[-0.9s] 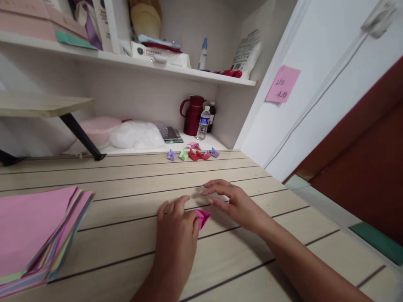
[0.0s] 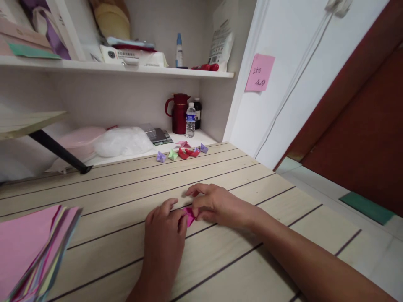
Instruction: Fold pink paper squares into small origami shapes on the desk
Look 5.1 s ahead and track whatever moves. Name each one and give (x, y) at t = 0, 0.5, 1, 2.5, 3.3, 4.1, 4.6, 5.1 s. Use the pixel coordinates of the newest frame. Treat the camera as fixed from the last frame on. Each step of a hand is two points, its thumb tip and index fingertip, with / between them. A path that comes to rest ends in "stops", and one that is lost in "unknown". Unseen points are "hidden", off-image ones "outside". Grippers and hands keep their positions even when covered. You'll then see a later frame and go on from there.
magenta origami boat: (190, 216) (186, 215) (185, 217) (154, 168) (148, 162) (149, 160) (150, 164) (148, 160)
left hand: (182, 216)/(188, 216) (184, 213)/(187, 214) (128, 199)/(138, 204) (138, 198)/(147, 211) (149, 202)/(158, 216) unknown
right hand: (199, 217)/(196, 220) (202, 216)/(188, 204) (199, 212)/(191, 207) (157, 173)/(155, 173) (152, 160)/(146, 156) (149, 151)/(148, 147) (145, 162)/(147, 160) (150, 161)/(149, 158)

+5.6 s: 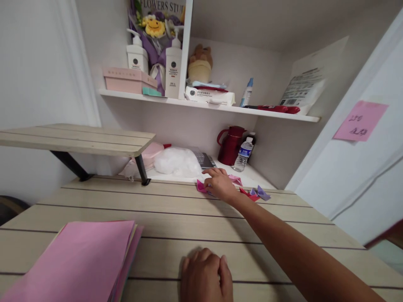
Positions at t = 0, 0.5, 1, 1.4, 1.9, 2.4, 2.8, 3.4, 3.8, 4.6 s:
magenta origami boat: (201, 186) (201, 187) (202, 191) (212, 229) (214, 226) (214, 231) (227, 252) (240, 260) (239, 263) (235, 262)
left hand: (218, 258)/(221, 276) (214, 259)/(222, 274) (215, 259)/(222, 276) (207, 249)/(207, 234) (198, 247)/(195, 224) (193, 252)/(191, 224) (207, 260)/(213, 242) (217, 257)/(222, 250) (220, 262)/(224, 253) (225, 266)/(229, 259)
right hand: (206, 186)/(206, 190) (207, 185)/(205, 184) (204, 189)/(203, 191) (220, 223)/(219, 221) (229, 212)/(223, 211) (212, 254)/(206, 216) (251, 256)/(244, 234) (259, 263)/(257, 266) (254, 263)/(251, 266) (247, 262)/(247, 269)

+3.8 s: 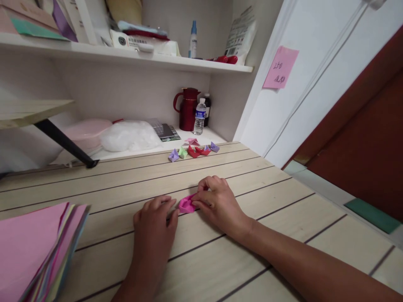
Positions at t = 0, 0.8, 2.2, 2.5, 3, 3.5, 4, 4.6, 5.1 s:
magenta origami boat: (186, 205) (183, 206) (183, 207) (182, 205) (185, 203) (186, 204) (186, 204) (186, 209) (178, 193)
left hand: (171, 210)/(177, 203) (175, 211)/(180, 205) (174, 209)/(179, 202) (171, 210)/(178, 202) (170, 210)/(177, 202) (161, 207)/(165, 193) (161, 206)/(165, 195) (159, 204)/(164, 196) (151, 205)/(157, 195)
right hand: (195, 200)/(193, 203) (190, 201)/(190, 206) (188, 200)/(187, 207) (187, 200)/(186, 205) (195, 186)/(188, 185) (200, 196)/(191, 187) (198, 205)/(191, 197) (199, 221)/(193, 210) (181, 201)/(181, 203)

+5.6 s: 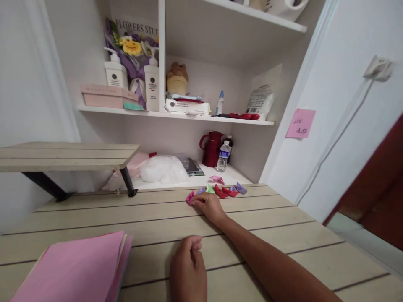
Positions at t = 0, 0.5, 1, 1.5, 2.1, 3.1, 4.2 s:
left hand: (194, 247)/(201, 243) (194, 250)/(205, 247) (183, 222)/(184, 209) (183, 208)/(188, 199) (187, 208)/(192, 202) stops
right hand: (192, 202)/(190, 204) (201, 199)/(198, 198) (210, 207)/(208, 208) (211, 205)/(206, 201) (209, 205)/(200, 200) (221, 201)/(217, 199) (217, 198)/(216, 192)

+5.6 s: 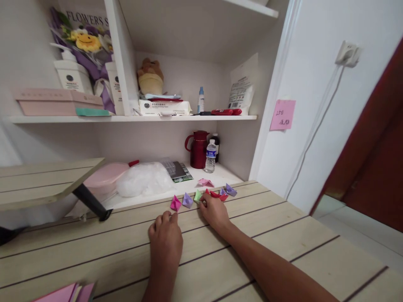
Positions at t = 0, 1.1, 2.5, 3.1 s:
left hand: (172, 226)/(177, 216) (170, 222)/(175, 214) (167, 224)/(173, 220) outside
right hand: (202, 204)/(201, 204) (233, 202)/(230, 205) (222, 208)/(217, 198) (240, 280)/(227, 272)

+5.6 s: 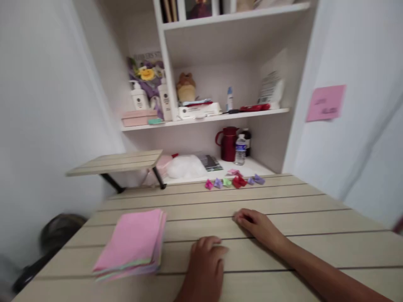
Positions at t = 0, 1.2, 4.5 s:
light pink paper square: (132, 237) (144, 228) outside
left hand: (216, 264)/(227, 255) outside/(233, 268) outside
right hand: (236, 219)/(236, 224) (124, 268)/(125, 253) outside

